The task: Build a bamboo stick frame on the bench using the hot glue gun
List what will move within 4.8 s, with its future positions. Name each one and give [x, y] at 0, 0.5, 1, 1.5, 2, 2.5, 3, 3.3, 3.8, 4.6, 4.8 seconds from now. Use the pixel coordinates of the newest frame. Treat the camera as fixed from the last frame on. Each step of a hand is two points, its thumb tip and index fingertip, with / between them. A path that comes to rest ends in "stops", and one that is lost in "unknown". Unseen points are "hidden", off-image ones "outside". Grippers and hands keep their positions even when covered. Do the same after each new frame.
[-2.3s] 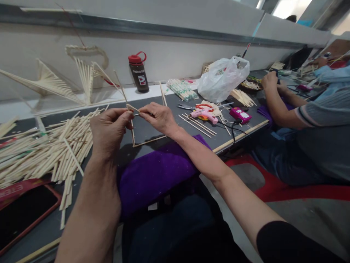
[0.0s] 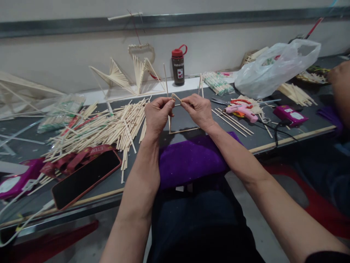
pink hot glue gun: [243, 110] [243, 110] [243, 110] [243, 110] [243, 110] [243, 110] [243, 110] [243, 110] [243, 110] [244, 105] [249, 103]
left hand: [173, 102]/[175, 103] [174, 102]/[176, 103] [174, 102]/[176, 103] [174, 102]/[176, 103] [174, 103]/[176, 100] [169, 98]/[170, 99] [159, 94]/[163, 106] [155, 97]/[158, 105] [158, 103]/[159, 101] [160, 104]/[160, 101] [160, 105]/[159, 97]
right hand: [179, 103]/[179, 104] [180, 103]/[179, 104] [179, 104]/[179, 105] [180, 103]/[179, 104] [181, 104]/[179, 104] [189, 95]/[188, 96] [194, 94]/[193, 98] [195, 95]/[194, 97] [215, 79]/[211, 83] [244, 114]/[246, 116] [251, 109]/[250, 111]

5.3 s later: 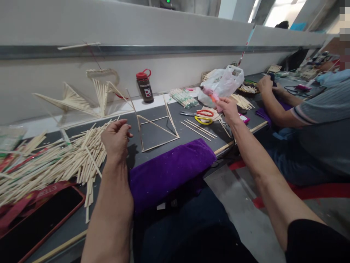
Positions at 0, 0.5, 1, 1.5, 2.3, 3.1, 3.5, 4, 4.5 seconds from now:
pink hot glue gun: [215, 98] [204, 85] [185, 101] [213, 96] [231, 105] [227, 108] [227, 104] [212, 106] [199, 118]
thin bamboo stick: [195, 131] [195, 131] [195, 131] [195, 131] [195, 131] [192, 124] [184, 114] [30, 105] [68, 167]
left hand: [129, 127]/[127, 121] [130, 124]/[132, 128] [121, 120]/[129, 131] [121, 126]/[122, 120] [215, 153]/[216, 156] [203, 131]/[204, 132] [188, 113]/[191, 107] outside/[1, 96] [37, 154]/[36, 153]
right hand: [215, 102]/[216, 101] [208, 93]/[206, 99] [190, 103]/[189, 105] [212, 99]/[212, 101] [223, 113]/[224, 111] [221, 117]/[221, 115] [220, 114]/[219, 113] [207, 119]/[207, 116] [196, 130]/[196, 128]

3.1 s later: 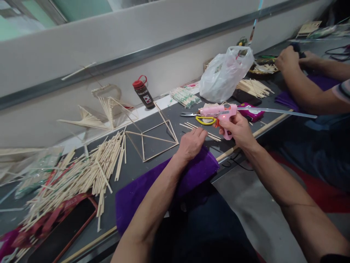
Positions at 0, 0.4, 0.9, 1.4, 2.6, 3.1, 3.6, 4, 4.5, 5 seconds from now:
pink hot glue gun: [220, 113] [216, 110] [197, 117] [183, 132] [185, 143] [230, 94] [177, 139] [163, 157] [166, 155] [167, 155]
thin bamboo stick: [190, 129] [162, 132] outside [53, 203] outside [15, 210] [126, 202] [148, 196] stops
left hand: [203, 136]/[205, 135] [165, 130]/[165, 124] outside [15, 203]/[19, 198] outside outside [98, 194]/[108, 185] [137, 185]/[143, 179] [141, 185]/[147, 180] [142, 185]/[149, 179]
right hand: [218, 121]/[221, 116] [213, 120]/[215, 115] [196, 129]/[198, 124] [181, 146]/[183, 142] [187, 153]/[198, 153] [223, 104]/[228, 100] [177, 154]/[178, 157] [164, 173]/[173, 182] [166, 171]/[178, 177] [166, 170]/[177, 175]

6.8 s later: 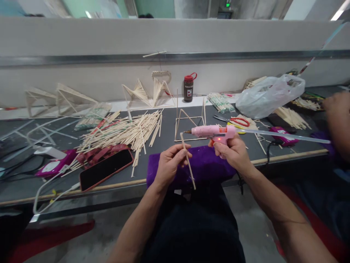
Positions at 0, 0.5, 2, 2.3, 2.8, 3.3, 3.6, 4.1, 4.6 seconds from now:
pink hot glue gun: [215, 133] [243, 110] [236, 120] [240, 122] stops
thin bamboo stick: [188, 161] [187, 160] [178, 147] [188, 144] [212, 116] [195, 97] [187, 99] [182, 104] [183, 104]
left hand: [187, 150]/[189, 147] [186, 149]/[186, 146] [172, 128]/[172, 127] [182, 119]/[182, 119] [184, 113]/[188, 115] [170, 112]/[171, 109] [171, 118]/[174, 114] [174, 119]/[177, 116] [174, 119]/[177, 115]
right hand: [212, 143]/[213, 148] [241, 113]/[243, 115] [237, 125]/[238, 123] [210, 133]/[205, 127] [199, 108]/[191, 106] [190, 102]/[189, 104] [184, 105]/[183, 107] [176, 109]/[179, 109] [177, 108]/[179, 108]

